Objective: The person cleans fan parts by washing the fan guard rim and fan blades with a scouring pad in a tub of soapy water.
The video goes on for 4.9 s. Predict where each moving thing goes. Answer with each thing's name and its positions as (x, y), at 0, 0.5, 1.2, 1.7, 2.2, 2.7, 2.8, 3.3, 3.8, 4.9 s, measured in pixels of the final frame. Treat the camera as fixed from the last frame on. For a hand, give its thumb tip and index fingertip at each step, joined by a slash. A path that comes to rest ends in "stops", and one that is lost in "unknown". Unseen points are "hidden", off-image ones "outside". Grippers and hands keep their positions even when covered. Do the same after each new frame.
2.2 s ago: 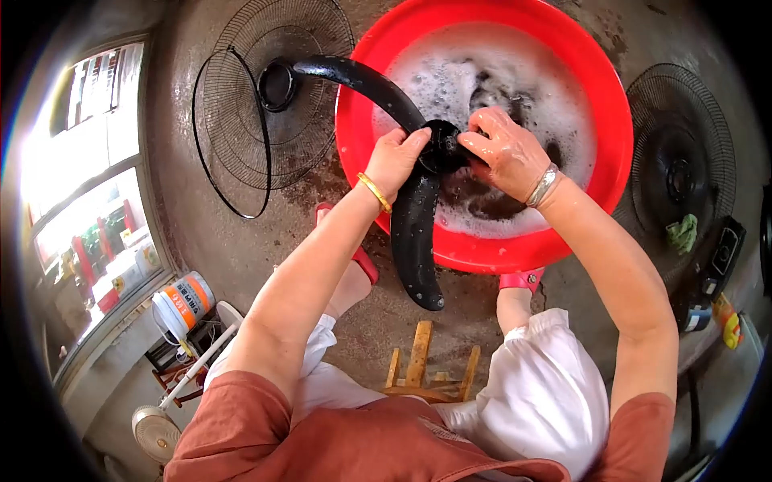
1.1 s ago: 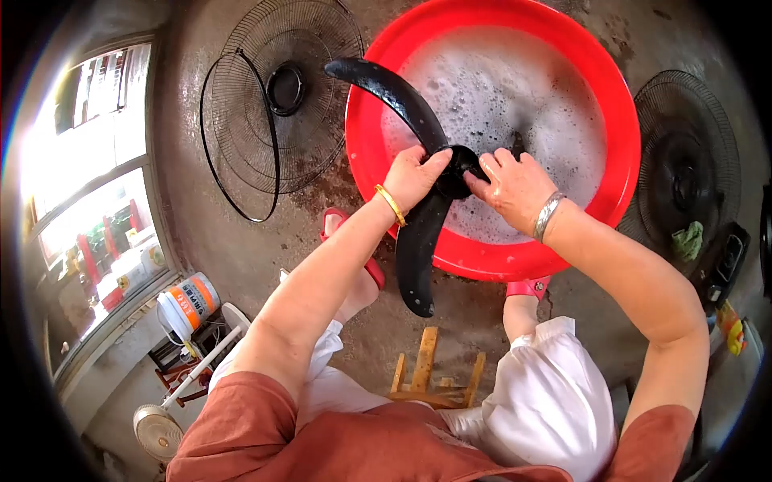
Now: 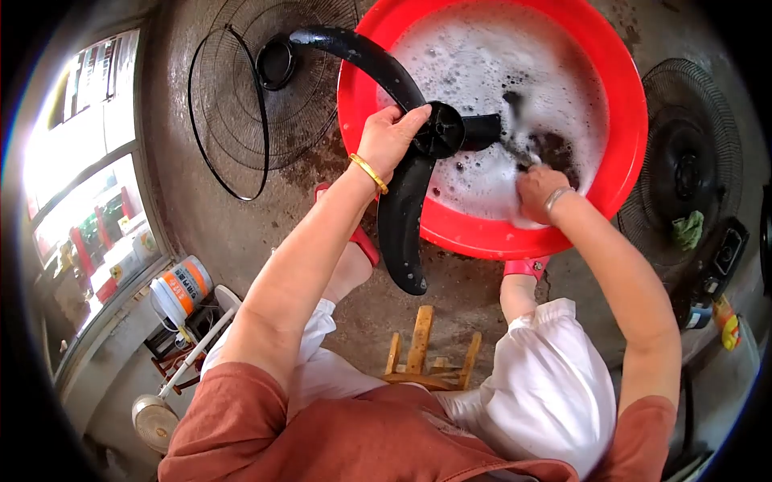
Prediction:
black three-blade fan propeller: (437, 130) (440, 144) (453, 141) (445, 142) (449, 130) (440, 130) (433, 125) (440, 142) (449, 126) (434, 169)
dark steel scouring pad: (480, 142) (474, 124) hidden hidden hidden (492, 139) (534, 111) (496, 158) (479, 154) hidden
left hand: (426, 109)/(424, 122) (439, 120)/(438, 130) (457, 125)/(439, 129) (454, 132)/(440, 126) (451, 121)/(432, 113) (443, 105)/(437, 114) (428, 98)/(428, 115) (434, 112)/(440, 129) (451, 100)/(444, 102) (420, 156)/(425, 148)
right hand: (521, 204)/(525, 188) (484, 149)/(462, 131) (493, 160)/(463, 144) (485, 151)/(455, 142) (490, 143)/(457, 130) (493, 136)/(473, 119) (520, 115)/(499, 92) (498, 169)/(483, 133) (477, 172)/(473, 115) (483, 165)/(468, 138)

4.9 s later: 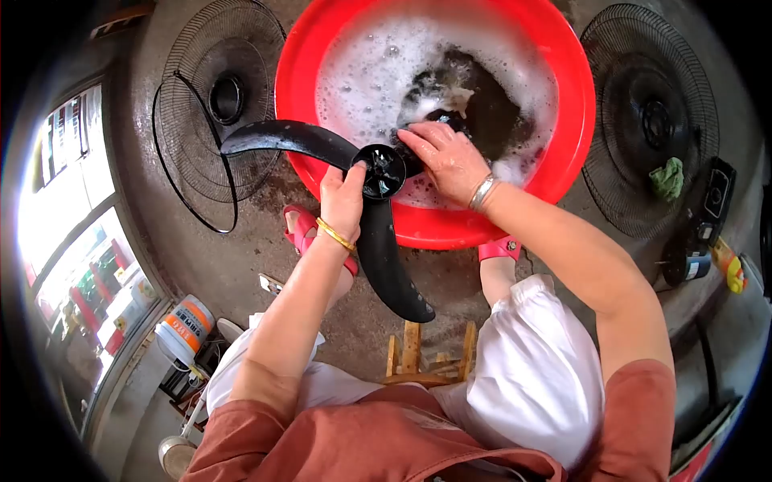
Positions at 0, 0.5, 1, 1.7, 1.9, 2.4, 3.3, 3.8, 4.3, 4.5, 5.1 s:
black three-blade fan propeller: (379, 171) (380, 171) (384, 171) (356, 188) (332, 190) (355, 188) (358, 128) (372, 156) (382, 148) (397, 142) (396, 141)
dark steel scouring pad: hidden hidden hidden hidden (493, 77) (467, 81) hidden hidden (463, 85) (439, 103) hidden
left hand: (361, 162)/(367, 153) (363, 162)/(370, 156) (368, 163)/(375, 161) (339, 178)/(347, 169) (316, 181)/(324, 171) (345, 178)/(348, 175) (372, 118)/(379, 114) (381, 152)/(389, 151) (389, 141)/(387, 134) (379, 136)/(370, 129) (403, 147)/(403, 137)
right hand: (427, 157)/(405, 134) (427, 143)/(418, 119) (478, 118)/(463, 102) (476, 90)/(464, 68) (486, 67)/(485, 45) (473, 91)/(470, 65) (417, 59)/(406, 43) (418, 89)/(408, 79) (464, 90)/(467, 67) (434, 111)/(430, 83) (472, 81)/(461, 60)

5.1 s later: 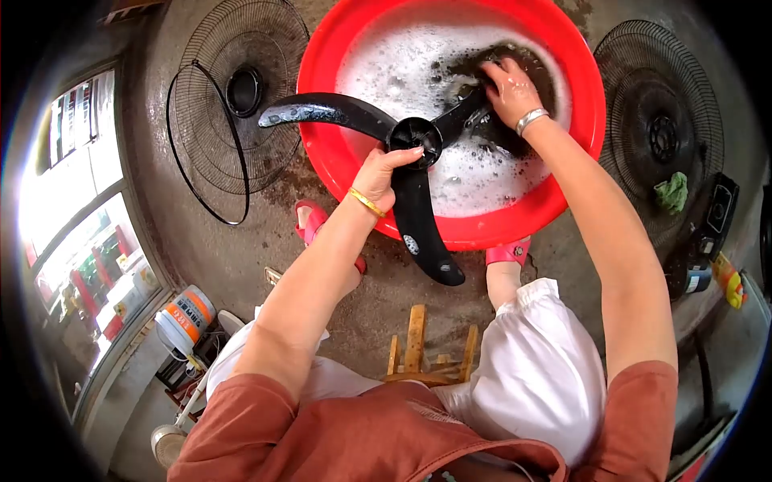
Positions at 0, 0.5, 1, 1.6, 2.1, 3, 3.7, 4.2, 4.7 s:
black three-blade fan propeller: (414, 143) (412, 146) (400, 156) (370, 180) (360, 178) (354, 173) (442, 177) (379, 165) (434, 129)
left hand: (421, 149)/(421, 140) (411, 163)/(413, 141) (400, 179)/(392, 141) (361, 201)/(378, 170) (348, 203)/(379, 169) (332, 194)/(382, 176) (421, 174)/(475, 189) (361, 165)/(423, 172) (415, 140)/(431, 125)
right hand: (489, 89)/(479, 68) (458, 135)/(433, 116) (445, 136)/(421, 119) (505, 94)/(499, 80) (477, 132)/(462, 99) (478, 141)/(437, 70) (578, 31)/(521, 68) (493, 149)/(486, 134) (494, 160)/(486, 137)

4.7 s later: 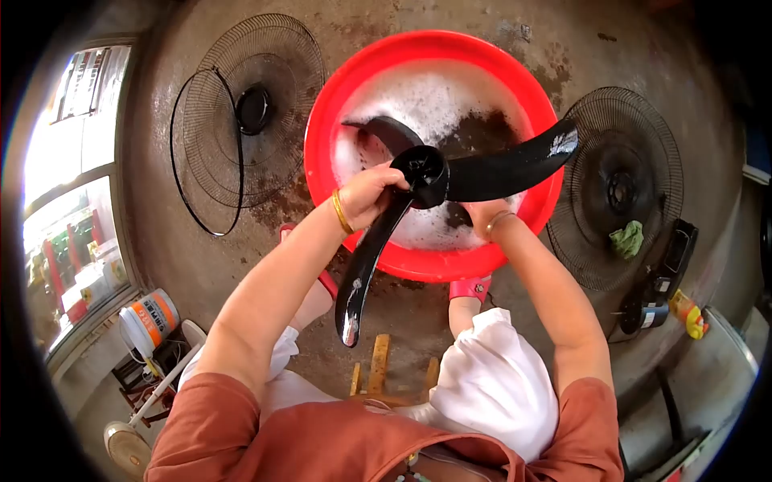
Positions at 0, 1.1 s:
black three-blade fan propeller: (420, 176) (453, 139)
left hand: (404, 183)/(418, 173) (446, 147)/(460, 145)

